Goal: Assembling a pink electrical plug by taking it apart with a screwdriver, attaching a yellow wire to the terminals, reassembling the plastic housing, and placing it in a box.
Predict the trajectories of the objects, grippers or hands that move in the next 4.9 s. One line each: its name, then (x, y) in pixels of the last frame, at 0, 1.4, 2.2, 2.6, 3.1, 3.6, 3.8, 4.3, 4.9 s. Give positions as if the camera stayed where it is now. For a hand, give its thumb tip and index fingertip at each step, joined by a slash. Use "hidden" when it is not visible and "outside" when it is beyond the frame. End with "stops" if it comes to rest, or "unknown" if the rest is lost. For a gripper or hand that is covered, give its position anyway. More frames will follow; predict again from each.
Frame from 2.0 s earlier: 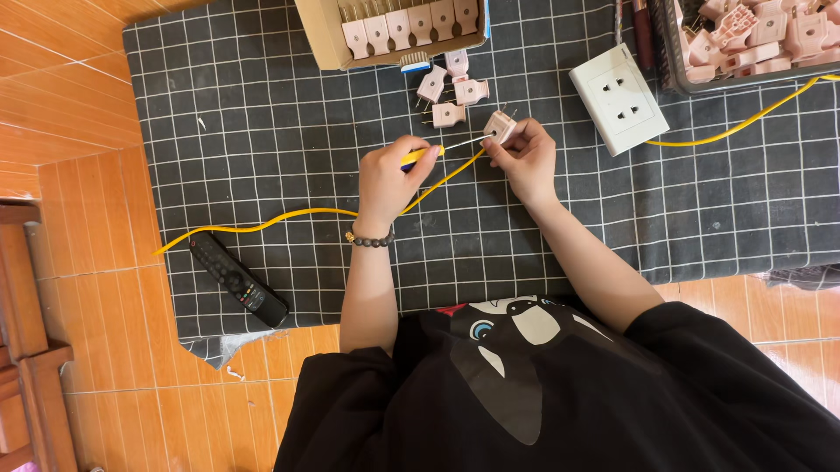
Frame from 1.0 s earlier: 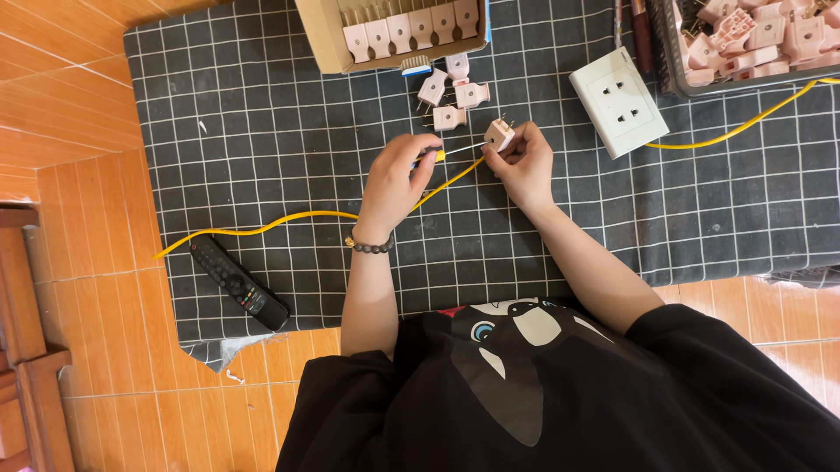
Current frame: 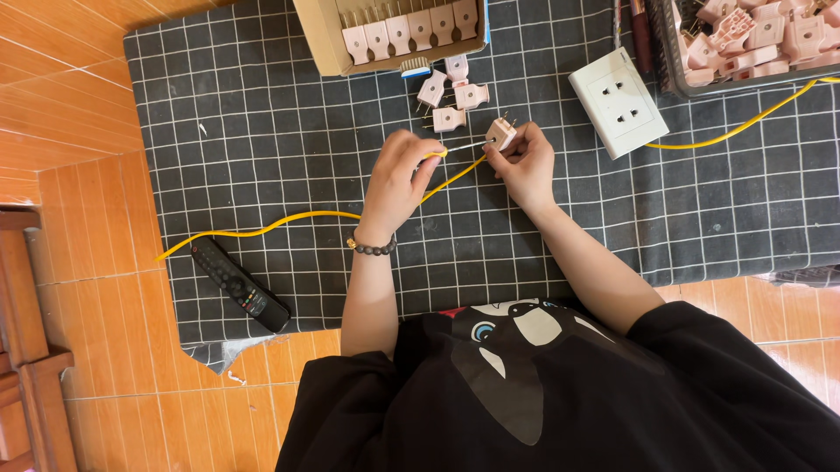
left hand: (436, 155)/(442, 149) (434, 160)/(449, 141) (428, 152)/(433, 136) (433, 160)/(432, 126) (444, 160)/(446, 142) (445, 159)/(448, 150) (441, 162)/(449, 156) (447, 158)/(446, 147) (438, 164)/(454, 157)

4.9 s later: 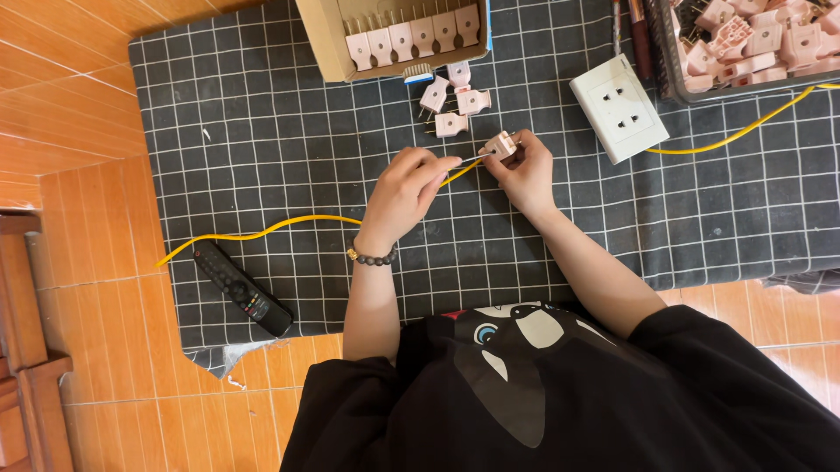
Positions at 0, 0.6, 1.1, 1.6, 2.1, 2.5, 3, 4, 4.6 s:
yellow and blue screwdriver: (449, 167) (445, 168) (443, 167) (367, 129) (364, 139) stops
pink plug with yellow wire: (500, 147) (500, 147) (501, 147) (501, 139) (497, 145) (498, 144) (496, 142) (473, 154) (470, 153)
white socket box with yellow cord: (619, 109) (619, 109) (619, 109) (619, 109) (619, 109) (619, 109) (619, 109) (611, 105) (520, 150)
left hand: (442, 170)/(458, 163) (440, 166)/(450, 144) (447, 170)/(443, 132) (365, 134)/(362, 127) (359, 148)/(356, 137) (524, 204)/(533, 201) (500, 170)/(502, 162) (477, 163)/(472, 154) (476, 157)/(465, 151)
right hand: (484, 152)/(501, 148) (486, 153)/(501, 149) (486, 153)/(501, 149) (497, 137)/(502, 146) (487, 149)/(494, 148) (493, 145)/(498, 149) (493, 150)/(499, 144) (568, 107)/(634, 71) (509, 176)/(516, 119)

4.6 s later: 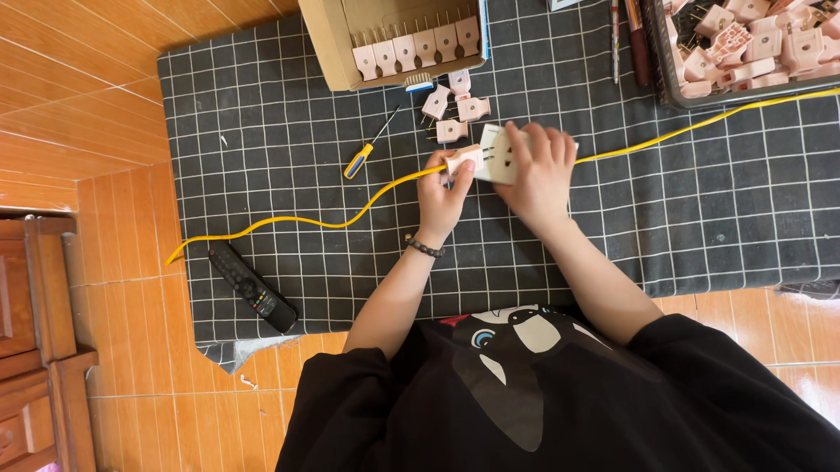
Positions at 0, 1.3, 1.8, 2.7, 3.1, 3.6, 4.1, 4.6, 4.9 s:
pink plug with yellow wire: (465, 159) (478, 170) (477, 174) (478, 175) (481, 176) stops
white socket box with yellow cord: (516, 156) (510, 175) (512, 183) stops
left hand: (470, 163)/(460, 157) (487, 173)/(473, 164) (484, 176)/(467, 178) (485, 176)/(471, 180) (489, 173)/(477, 171) (499, 178)/(484, 167) (501, 184)/(481, 178) (503, 183)/(490, 151) (503, 184)/(492, 149)
right hand: (505, 181)/(509, 125) (473, 197)/(484, 144) (500, 216)/(505, 158) (491, 212)/(507, 156) (492, 211)/(507, 155) (491, 215)/(508, 159) stops

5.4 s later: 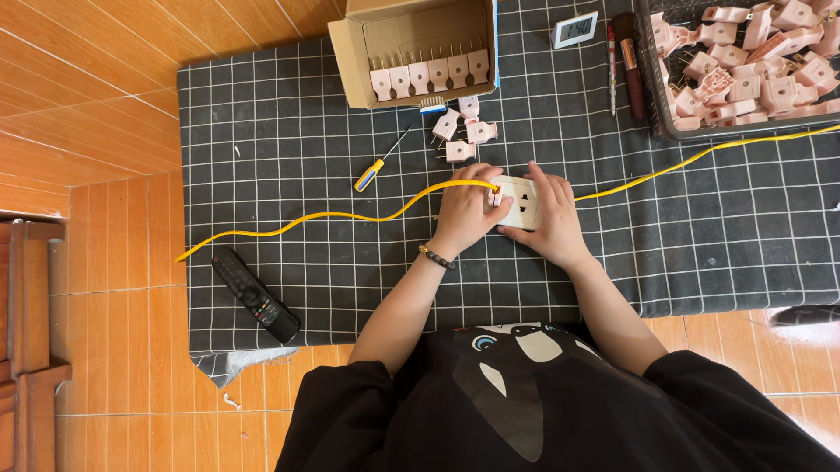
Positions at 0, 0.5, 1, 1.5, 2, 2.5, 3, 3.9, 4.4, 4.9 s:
left hand: (511, 201)/(501, 168) (510, 201)/(500, 168) (510, 199)/(497, 157) (510, 200)/(498, 158) (510, 201)/(500, 167) (511, 200)/(501, 163) (508, 198)/(485, 150) (512, 200)/(501, 160) stops

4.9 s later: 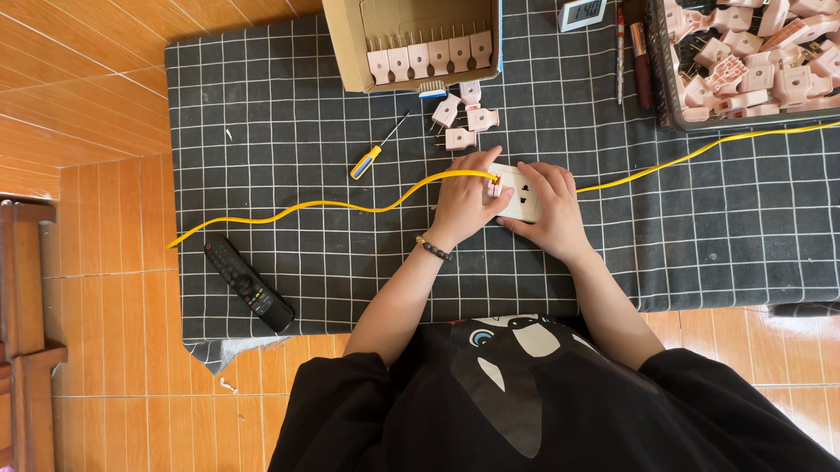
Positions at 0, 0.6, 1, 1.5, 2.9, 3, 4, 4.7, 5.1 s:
pink plug with yellow wire: (495, 186) (495, 185) (495, 186) (494, 186) (526, 197) (526, 195) (527, 190) (537, 189) (528, 192)
left hand: (512, 190)/(502, 150) (511, 188)/(498, 145) (511, 192)/(503, 155) (511, 191)/(503, 156) (539, 203)/(539, 183) (540, 202)/(539, 182) (530, 198)/(537, 168) (537, 203)/(546, 172) (530, 213)/(530, 166)
right hand: (499, 222)/(521, 166) (499, 223)/(521, 165) (498, 222)/(522, 166) (499, 223)/(521, 166) (507, 219)/(523, 160) (507, 218)/(523, 161) (511, 200)/(528, 182) (503, 204)/(525, 169) (509, 210)/(524, 172)

